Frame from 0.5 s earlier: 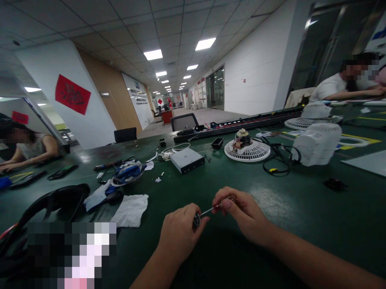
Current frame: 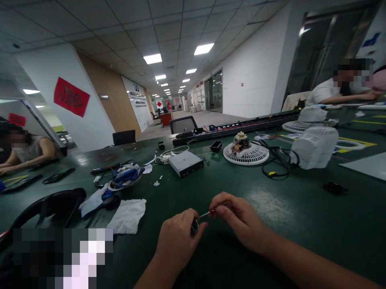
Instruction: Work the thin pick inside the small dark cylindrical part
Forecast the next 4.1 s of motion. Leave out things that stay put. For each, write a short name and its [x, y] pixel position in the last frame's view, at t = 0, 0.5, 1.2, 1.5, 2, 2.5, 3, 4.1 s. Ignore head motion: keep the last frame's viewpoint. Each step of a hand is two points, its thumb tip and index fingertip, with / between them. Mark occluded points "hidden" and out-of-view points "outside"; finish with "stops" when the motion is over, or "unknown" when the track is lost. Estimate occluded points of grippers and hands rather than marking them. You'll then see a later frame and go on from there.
thin red-handled screwdriver pick: [213, 212] [214, 211] [215, 211] [213, 212] [233, 199] [241, 199] [237, 195] [225, 212]
small round metal disc insert: [195, 225] [197, 225] [198, 227] [196, 224] [204, 212] [204, 212] hidden [209, 213]
left hand: [201, 224]/[198, 222] [202, 224]/[199, 223] [201, 224]/[199, 226] [199, 224]/[198, 223] [199, 230]/[195, 220] [196, 221]/[193, 208] [198, 224]/[195, 211] [199, 227]/[201, 210]
right hand: [216, 207]/[211, 212] [216, 205]/[213, 213] [215, 205]/[212, 213] [212, 207]/[210, 215] [222, 198]/[217, 204] [209, 221]/[200, 200] [211, 216]/[207, 212] [211, 213]/[200, 209]

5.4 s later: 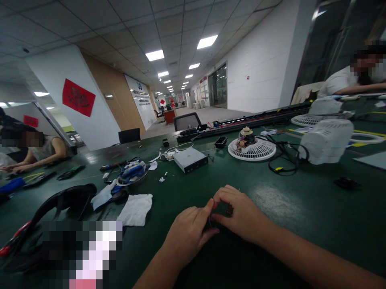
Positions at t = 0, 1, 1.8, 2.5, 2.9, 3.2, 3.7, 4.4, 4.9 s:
thin red-handled screwdriver pick: [230, 208] [235, 205] [229, 197] [224, 199] [222, 203] [220, 200] [220, 205] [222, 200] [219, 200]
small dark cylindrical housing: [207, 222] [211, 219] [197, 206] [201, 209] stops
small round metal disc insert: hidden [212, 219] [198, 205] [202, 208] stops
left hand: [216, 231]/[215, 203] [217, 227]/[216, 200] [201, 211]/[200, 195] [205, 214]/[205, 199] [205, 216]/[206, 200] [203, 213]/[205, 197] [204, 216]/[207, 200] [204, 215]/[206, 198] [203, 216]/[203, 195]
right hand: [214, 215]/[214, 211] [217, 211]/[227, 211] [232, 197]/[229, 194] [227, 195]/[224, 197] [225, 198]/[221, 201] [224, 196]/[220, 201] [223, 200]/[219, 205] [223, 193]/[219, 198] [223, 196]/[219, 200]

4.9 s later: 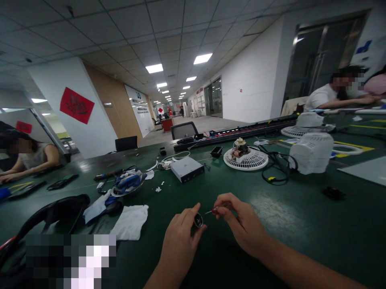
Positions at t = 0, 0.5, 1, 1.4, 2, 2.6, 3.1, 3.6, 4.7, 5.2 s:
thin red-handled screwdriver pick: [215, 211] [217, 213] [216, 217] [216, 213] [218, 214] [241, 199] [237, 218] [226, 216] [221, 222] [218, 223]
small dark cylindrical housing: [197, 221] [198, 222] [197, 223] [198, 224] [197, 224] [196, 224] [196, 226] [200, 229] [204, 232] [205, 233]
small round metal disc insert: [198, 220] [200, 221] [199, 222] [200, 222] [206, 226] [226, 245] [217, 235] [210, 228] [209, 228] [208, 232]
left hand: [200, 227]/[200, 205] [200, 229]/[201, 207] [199, 230]/[200, 207] [199, 230]/[201, 207] [199, 230]/[201, 209] [197, 230]/[200, 214] [195, 228]/[200, 214] [201, 233]/[205, 216] [208, 241]/[211, 214] [206, 242]/[213, 214]
right hand: [219, 207]/[216, 211] [219, 208]/[216, 212] [219, 210]/[216, 215] [219, 209]/[217, 215] [221, 207]/[218, 212] [231, 199]/[224, 203] [225, 245]/[220, 239] [215, 228]/[210, 228] [213, 229]/[213, 230] [214, 234]/[214, 227]

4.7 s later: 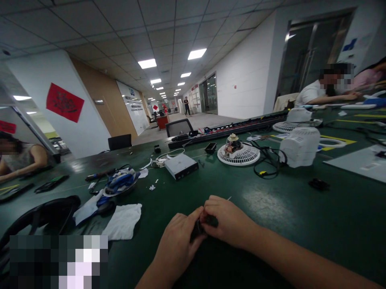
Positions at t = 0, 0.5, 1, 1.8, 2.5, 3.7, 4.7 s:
thin red-handled screwdriver pick: [213, 218] [210, 219] [215, 217] [225, 194] [209, 200] [207, 205] [204, 207]
small dark cylindrical housing: [197, 228] [198, 229] [202, 234] [188, 220] [183, 216] [187, 220] [189, 221]
small round metal disc insert: [201, 224] [200, 228] [196, 224] [190, 219] [185, 214] [190, 218] [203, 220]
left hand: [201, 236]/[203, 210] [199, 238]/[206, 210] [201, 239]/[212, 215] [189, 224]/[192, 210] [187, 218]/[188, 205] [190, 223]/[190, 206] [192, 223]/[191, 207]
right hand: [206, 225]/[205, 225] [206, 229]/[207, 223] [204, 232]/[208, 223] [210, 193]/[203, 187] [209, 196]/[206, 198] [206, 200]/[206, 205] [203, 205]/[202, 207]

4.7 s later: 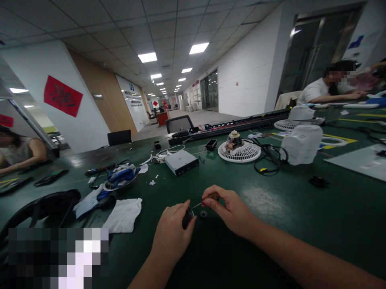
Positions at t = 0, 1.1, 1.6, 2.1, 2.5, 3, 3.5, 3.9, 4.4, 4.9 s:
thin red-handled screwdriver pick: [204, 202] [214, 208] [212, 210] [214, 211] [215, 198] [227, 197] [209, 200] [209, 200] [211, 197] [210, 201]
small dark cylindrical housing: [188, 216] [187, 215] [190, 218] [194, 222] [192, 220] [189, 217] [185, 215] [186, 212] [190, 216] [187, 217]
small round metal disc insert: [203, 214] [199, 208] [196, 215] [198, 219] [196, 218] [192, 214] [189, 212] [189, 210] [193, 213] [191, 213]
left hand: [191, 218]/[191, 202] [190, 217]/[190, 201] [194, 220]/[196, 206] [201, 227]/[203, 209] [196, 223]/[199, 206] [193, 221]/[194, 202] [191, 218]/[190, 201] [191, 216]/[191, 203] stops
right hand: [203, 200]/[202, 202] [204, 212]/[197, 207] [200, 215]/[197, 214] [201, 218]/[203, 217] [205, 205]/[203, 197] [216, 201]/[208, 195] [210, 198]/[209, 203] [212, 194]/[209, 198] [214, 189]/[211, 195] [212, 194]/[210, 200]

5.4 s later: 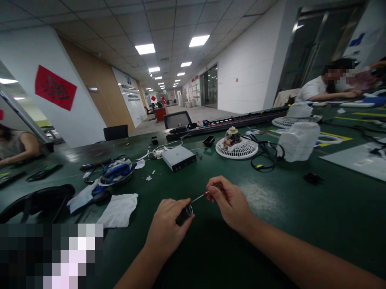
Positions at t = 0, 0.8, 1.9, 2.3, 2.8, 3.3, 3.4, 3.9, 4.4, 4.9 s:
thin red-handled screwdriver pick: [207, 193] [205, 195] [208, 194] [204, 198] [215, 197] [236, 194] [236, 193] [224, 185] stops
small dark cylindrical housing: [185, 213] [186, 213] [185, 213] [187, 218] [186, 212] [184, 214] [184, 214] [188, 203] [191, 209] [193, 211]
small round metal disc insert: [189, 210] [190, 209] [189, 209] [192, 213] [199, 217] [196, 211] [196, 209] [193, 201] [194, 206] [196, 209]
left hand: [190, 215]/[192, 200] [190, 216]/[192, 201] [190, 214]/[191, 201] [191, 219]/[195, 205] [182, 216]/[192, 206] [183, 214]/[190, 200] [183, 213]/[189, 199] [187, 210]/[190, 194] [193, 214]/[197, 199] [195, 215]/[198, 200]
right hand: [208, 186]/[206, 192] [205, 189]/[204, 194] [208, 191]/[207, 195] [204, 194]/[204, 198] [213, 186]/[210, 192] [204, 209]/[202, 202] [206, 207]/[203, 205] [197, 208]/[194, 209] [197, 210]/[194, 211] [197, 211]/[196, 213]

